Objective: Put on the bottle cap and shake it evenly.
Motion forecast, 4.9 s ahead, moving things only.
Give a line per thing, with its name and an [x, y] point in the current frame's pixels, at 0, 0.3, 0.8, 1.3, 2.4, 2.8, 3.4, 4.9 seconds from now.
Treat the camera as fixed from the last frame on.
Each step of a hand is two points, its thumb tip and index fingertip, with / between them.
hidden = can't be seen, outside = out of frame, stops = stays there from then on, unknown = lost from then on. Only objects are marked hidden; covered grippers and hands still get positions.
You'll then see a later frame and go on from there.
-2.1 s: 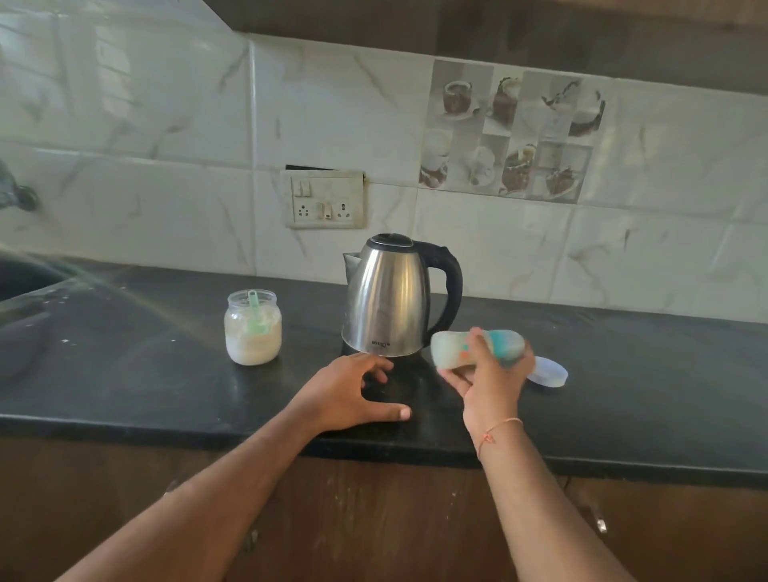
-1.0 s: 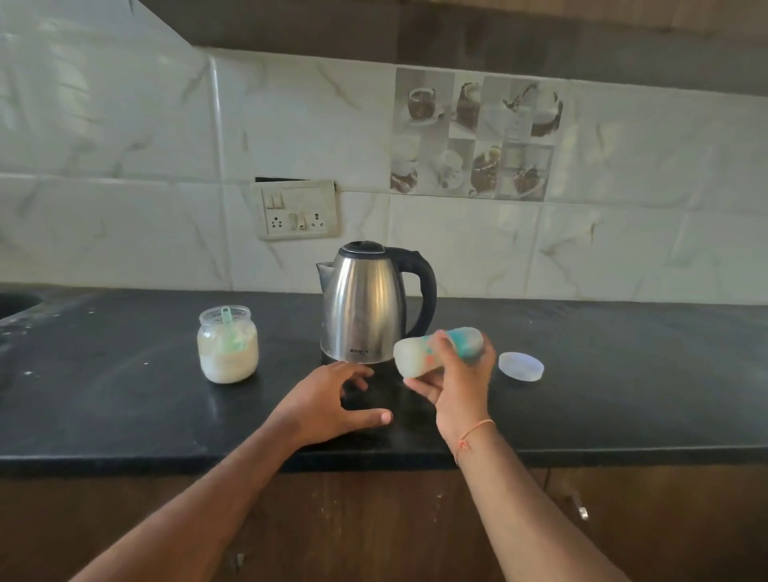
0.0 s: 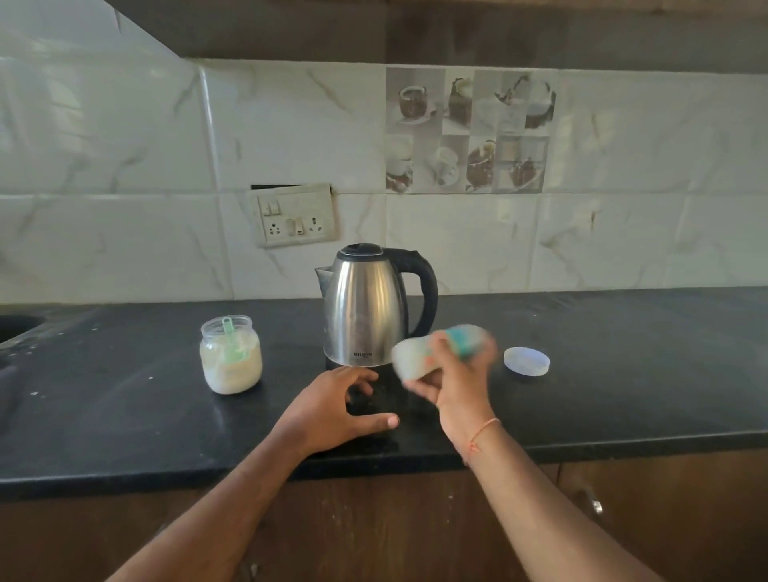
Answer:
baby bottle with blue collar: [439, 352] [419, 359] [459, 350] [490, 354] [493, 353] [422, 361] [448, 348] [447, 349]
right hand: [437, 336]/[469, 332] [427, 339]/[459, 331] [451, 331]/[488, 334] [475, 335]/[511, 347] [479, 333]/[507, 342] [433, 335]/[461, 326] [445, 332]/[481, 325] [441, 330]/[480, 328]

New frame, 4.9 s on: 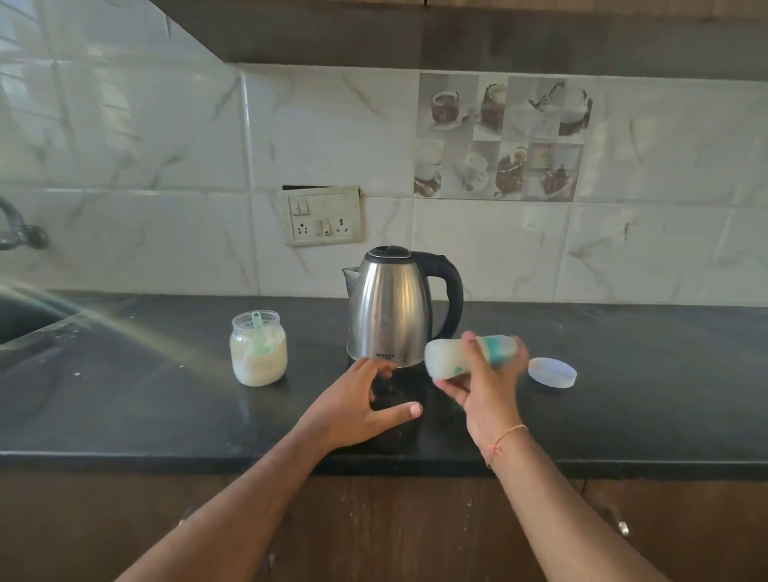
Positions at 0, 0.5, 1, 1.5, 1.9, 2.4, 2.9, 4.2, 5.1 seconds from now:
baby bottle with blue collar: [472, 355] [516, 362] [493, 356] [439, 365] [512, 363] [492, 357] [451, 364] [508, 362] [465, 359]
left hand: [423, 409]/[398, 364] [420, 414]/[395, 358] [422, 427]/[396, 361] stops
right hand: [466, 335]/[506, 336] [498, 338]/[534, 355] [492, 335]/[523, 347] [446, 338]/[480, 331] [497, 340]/[532, 356] [489, 339]/[526, 349] [453, 340]/[488, 331] [504, 343]/[538, 358] [468, 341]/[502, 339]

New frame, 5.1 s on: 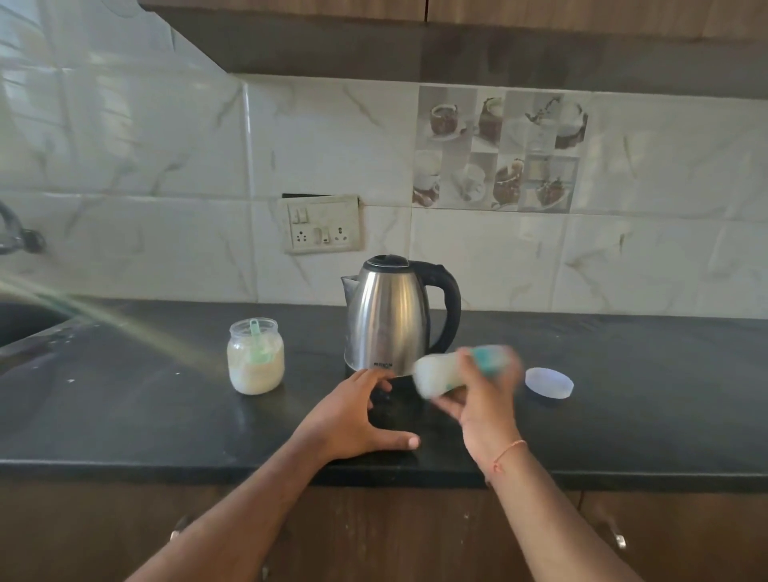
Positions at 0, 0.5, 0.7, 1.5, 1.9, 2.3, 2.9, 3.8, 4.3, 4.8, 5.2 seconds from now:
baby bottle with blue collar: [462, 368] [499, 369] [494, 367] [483, 368] [428, 378] [418, 377] [404, 364] [481, 362] [490, 366] [446, 372] [488, 364]
left hand: [418, 442]/[396, 370] [419, 442]/[397, 371] [418, 443]/[396, 372] [419, 441]/[396, 371] [418, 435]/[397, 370] [416, 414]/[397, 404] [391, 378]/[394, 403] [413, 415]/[401, 386] [415, 423]/[397, 373] [420, 434]/[399, 372] [420, 432]/[396, 370]
right hand: [466, 350]/[499, 349] [489, 348]/[526, 358] [489, 349]/[525, 359] [482, 348]/[511, 354] [422, 360]/[452, 338] [405, 354]/[446, 334] [406, 375]/[419, 350] [467, 349]/[507, 344] [481, 348]/[522, 356] [449, 351]/[485, 341] [476, 348]/[512, 344]

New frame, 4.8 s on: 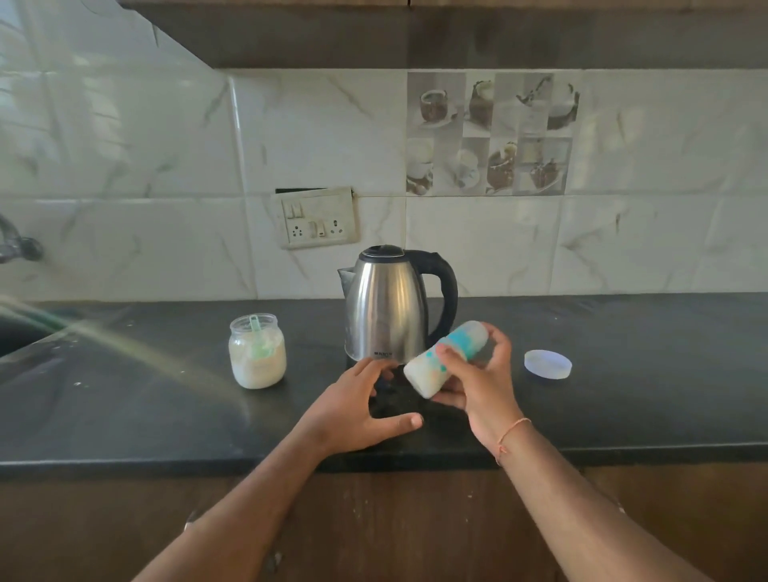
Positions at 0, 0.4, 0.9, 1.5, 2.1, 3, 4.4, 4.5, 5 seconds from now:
baby bottle with blue collar: [445, 358] [486, 348] [511, 355] [521, 357] [476, 356] [480, 355] [454, 372] [478, 364] [486, 335]
right hand: [447, 337]/[482, 326] [474, 333]/[509, 327] [497, 337]/[532, 344] [505, 337]/[533, 348] [475, 339]/[506, 336] [479, 338]/[511, 334] [440, 411]/[467, 362] [465, 402]/[488, 356] [480, 363]/[494, 337]

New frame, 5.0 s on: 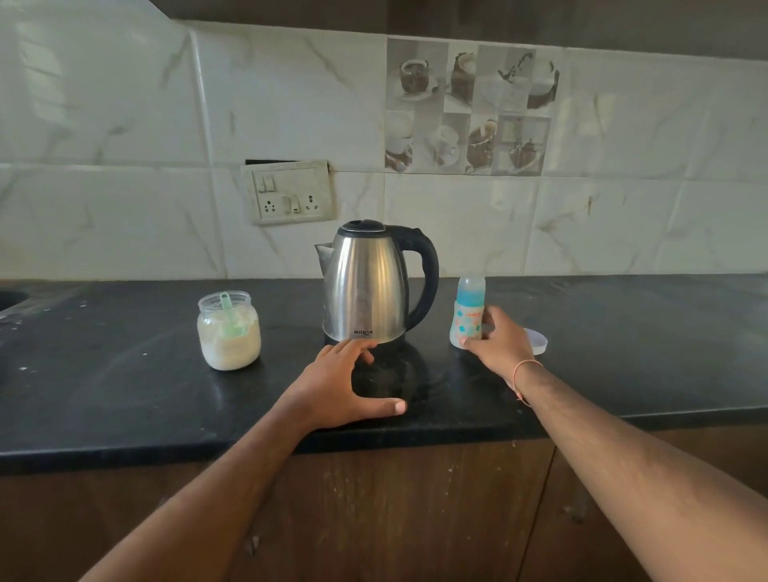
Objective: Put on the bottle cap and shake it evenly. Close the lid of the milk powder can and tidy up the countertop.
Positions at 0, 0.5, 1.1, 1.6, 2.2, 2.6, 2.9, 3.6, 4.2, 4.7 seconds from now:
clear jar of milk powder: [229, 332] [229, 332] [231, 329] [264, 335] [370, 348] [381, 351] stops
round white plastic lid: [535, 342] [535, 342] [531, 341] [512, 352] [441, 375] [409, 315] [376, 315] [374, 324] stops
left hand: [405, 405]/[379, 343] [380, 364]/[345, 302] [274, 341]/[167, 313] [302, 349]/[240, 338] [405, 381]/[349, 337] [408, 392]/[366, 339] [407, 392]/[370, 340] [405, 392]/[366, 339] [407, 392]/[370, 342] [408, 392]/[371, 345]
right hand: [460, 341]/[474, 315] [468, 336]/[494, 298] [510, 344]/[550, 321] [492, 354]/[521, 317] [428, 388]/[430, 319] [403, 330]/[402, 265] [381, 319]/[359, 289] [374, 329]/[351, 310] [352, 301]/[363, 301] [367, 285]/[403, 311]

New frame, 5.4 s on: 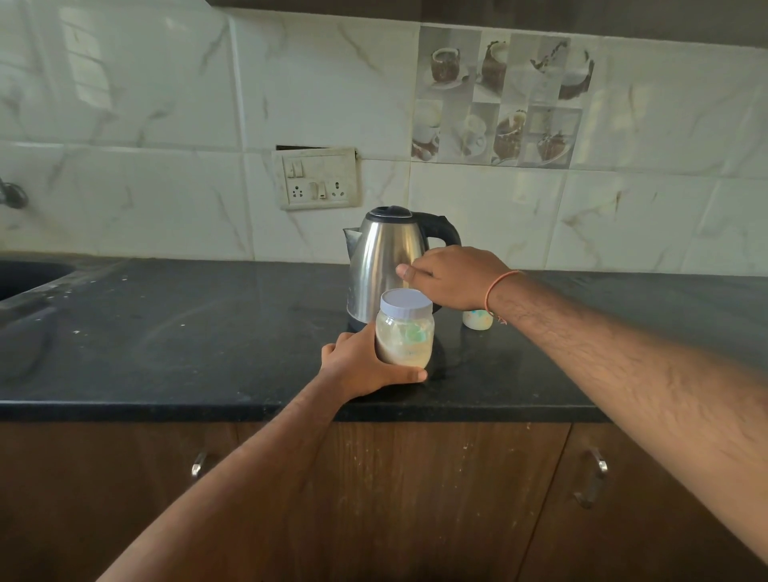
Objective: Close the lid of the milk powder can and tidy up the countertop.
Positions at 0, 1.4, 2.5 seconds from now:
clear jar of milk powder: [404, 336] [405, 337] [321, 322]
round white plastic lid: [406, 301] [401, 302] [318, 292]
left hand: [429, 371]/[392, 324] [434, 364]/[391, 316] [345, 352]/[299, 319]
right hand: [402, 265]/[430, 293] [383, 316]/[383, 296] [479, 329]/[497, 313]

